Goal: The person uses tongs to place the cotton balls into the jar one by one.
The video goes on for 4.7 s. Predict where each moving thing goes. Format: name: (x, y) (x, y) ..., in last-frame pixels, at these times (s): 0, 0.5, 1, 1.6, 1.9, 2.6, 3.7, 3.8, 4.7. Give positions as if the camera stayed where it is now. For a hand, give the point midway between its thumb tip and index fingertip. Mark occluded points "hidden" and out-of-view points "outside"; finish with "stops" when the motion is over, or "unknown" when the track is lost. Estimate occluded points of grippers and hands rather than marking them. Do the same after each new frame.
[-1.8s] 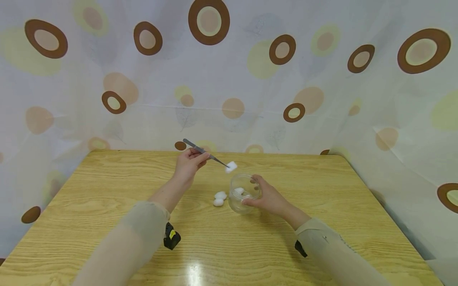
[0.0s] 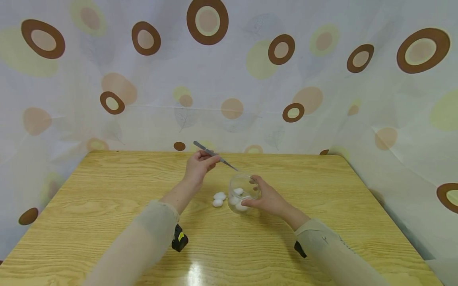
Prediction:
metal tweezers: (215, 156) (203, 160) (200, 168) (201, 175) (201, 178) (203, 180) (192, 171) (192, 170) (196, 160)
white cotton ball: (218, 203) (218, 203) (218, 203) (218, 203) (218, 203) (218, 202) (216, 183) (216, 182) (223, 170)
left hand: (223, 154) (211, 159) (208, 165) (209, 174) (209, 176) (211, 179) (200, 169) (200, 168) (203, 158)

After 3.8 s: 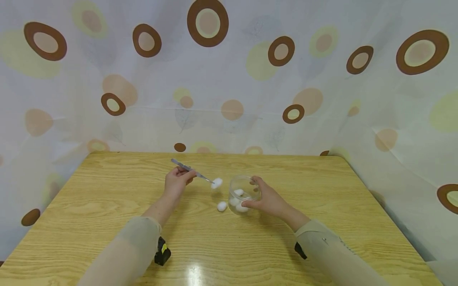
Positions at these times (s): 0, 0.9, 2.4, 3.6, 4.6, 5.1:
metal tweezers: (192, 171) (196, 161) (218, 159) (216, 160) (199, 177) (203, 186)
white cotton ball: (216, 183) (223, 171) (245, 171) (246, 195) stops
left hand: (201, 169) (204, 159) (224, 158) (222, 158) (207, 174) (211, 182)

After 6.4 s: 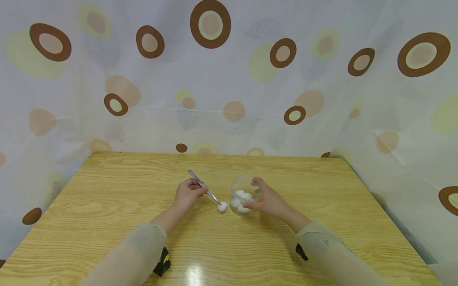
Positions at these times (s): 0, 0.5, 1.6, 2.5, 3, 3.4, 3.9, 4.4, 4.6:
metal tweezers: (205, 188) (200, 184) (196, 165) (209, 161) (211, 161) (212, 162) (215, 162) stops
white cotton ball: (223, 207) (220, 203) (222, 178) (234, 174) (237, 174) (238, 175) (240, 176) stops
left hand: (212, 185) (208, 181) (203, 164) (215, 159) (217, 159) (219, 160) (221, 161) stops

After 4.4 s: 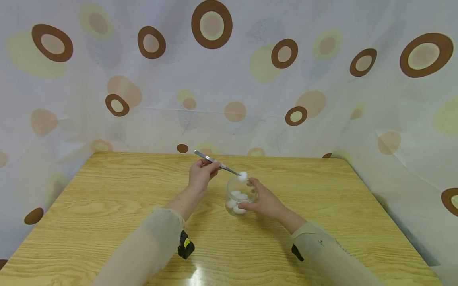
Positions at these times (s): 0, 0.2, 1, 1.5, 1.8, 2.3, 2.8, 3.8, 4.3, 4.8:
metal tweezers: (217, 164) (218, 164) (216, 164) (211, 166) (210, 167) (207, 173) (205, 179) (206, 191) (208, 195) (210, 199)
white cotton ball: (243, 176) (243, 177) (241, 201) hidden hidden hidden hidden hidden hidden hidden
left hand: (224, 161) (225, 162) (222, 162) (218, 162) (218, 164) (215, 168) (213, 174) (213, 186) (215, 190) (217, 193)

